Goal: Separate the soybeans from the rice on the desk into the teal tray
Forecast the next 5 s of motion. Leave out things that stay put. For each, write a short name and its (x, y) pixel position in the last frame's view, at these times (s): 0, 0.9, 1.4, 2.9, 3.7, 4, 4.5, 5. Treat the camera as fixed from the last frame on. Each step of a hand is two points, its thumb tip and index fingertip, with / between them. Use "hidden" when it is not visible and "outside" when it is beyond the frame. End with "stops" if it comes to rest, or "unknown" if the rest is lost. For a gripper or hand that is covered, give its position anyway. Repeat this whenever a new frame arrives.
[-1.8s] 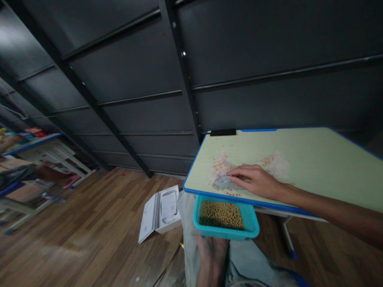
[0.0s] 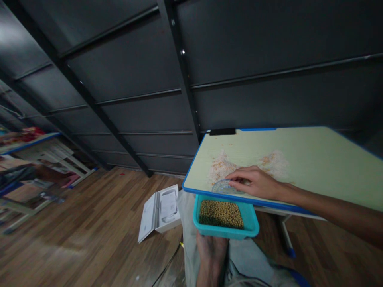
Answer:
clear plastic protractor: (226, 187) (226, 178) (226, 178) (222, 184) (230, 164) (226, 189) (229, 170) (232, 166)
right hand: (231, 183)/(225, 182) (232, 177)/(226, 174) (232, 177)/(225, 174) (228, 181)/(220, 178) (237, 164)/(232, 162) (232, 183)/(226, 181) (235, 169)/(232, 168) (237, 164)/(234, 163)

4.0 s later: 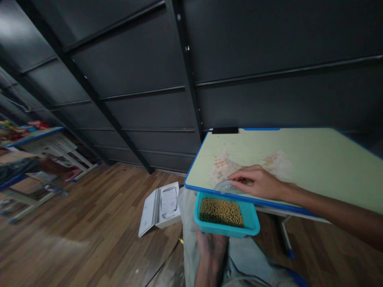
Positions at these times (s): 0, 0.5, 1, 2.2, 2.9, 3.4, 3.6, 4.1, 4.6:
clear plastic protractor: (227, 187) (231, 169) (233, 165) (229, 174) (227, 180) (226, 186) (227, 181) (228, 178) (226, 182)
right hand: (233, 182)/(227, 180) (237, 168)/(234, 167) (238, 163)/(236, 162) (235, 172)/(229, 170) (233, 178)/(227, 176) (232, 183)/(226, 182) (233, 179)/(227, 176) (233, 176)/(227, 174) (233, 179)/(228, 177)

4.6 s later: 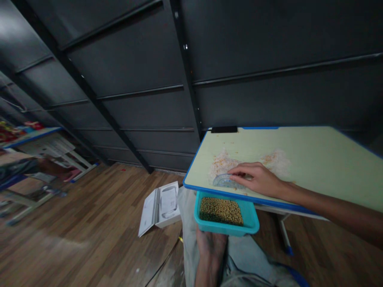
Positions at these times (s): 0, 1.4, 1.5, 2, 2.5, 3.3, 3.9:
clear plastic protractor: (226, 181) (228, 186) (228, 186) (230, 169) (234, 173) (238, 170) (234, 179)
right hand: (232, 179)/(227, 176) (233, 182)/(230, 181) (233, 182)/(231, 182) (236, 168)/(233, 167) (240, 171)/(240, 170) (244, 169)/(245, 168) (242, 176)/(242, 175)

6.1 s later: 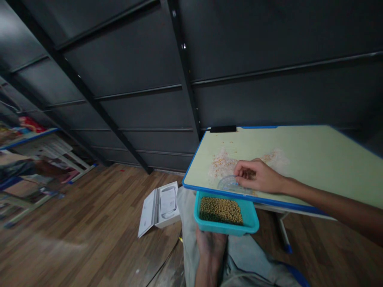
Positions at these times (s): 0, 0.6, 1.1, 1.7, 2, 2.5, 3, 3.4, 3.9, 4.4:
clear plastic protractor: (232, 183) (232, 181) (235, 175) (237, 180) (236, 181) (236, 185) (236, 187) (236, 187) (239, 191) (234, 171)
right hand: (237, 180)/(238, 180) (236, 178)/(236, 179) (241, 174)/(242, 173) (242, 177)/(243, 177) (241, 179)/(242, 178) (241, 181)/(241, 181) (240, 183)/(241, 182) (240, 184)/(241, 183) (243, 188)/(244, 187) (240, 169)/(240, 168)

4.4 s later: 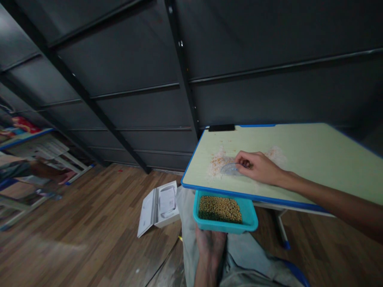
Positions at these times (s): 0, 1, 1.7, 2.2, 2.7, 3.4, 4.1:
clear plastic protractor: (233, 170) (244, 145) (238, 154) (236, 155) (235, 161) (234, 169) (228, 177)
right hand: (238, 167)/(238, 167) (249, 142)/(248, 142) (242, 150)/(241, 152) (241, 152)/(240, 154) (238, 156)/(236, 159) (235, 163)/(233, 165) (231, 173)/(224, 170)

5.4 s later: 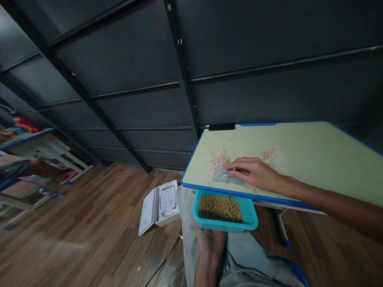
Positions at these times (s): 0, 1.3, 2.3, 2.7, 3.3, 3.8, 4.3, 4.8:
clear plastic protractor: (226, 176) (232, 180) (231, 184) (231, 181) (231, 181) (233, 182) (236, 187) (236, 187)
right hand: (231, 173)/(224, 172) (235, 173)/(230, 173) (233, 179)/(228, 179) (232, 176)/(228, 176) (232, 176)/(228, 175) (233, 176)/(228, 176) (236, 184)/(231, 182) (236, 183)/(231, 181)

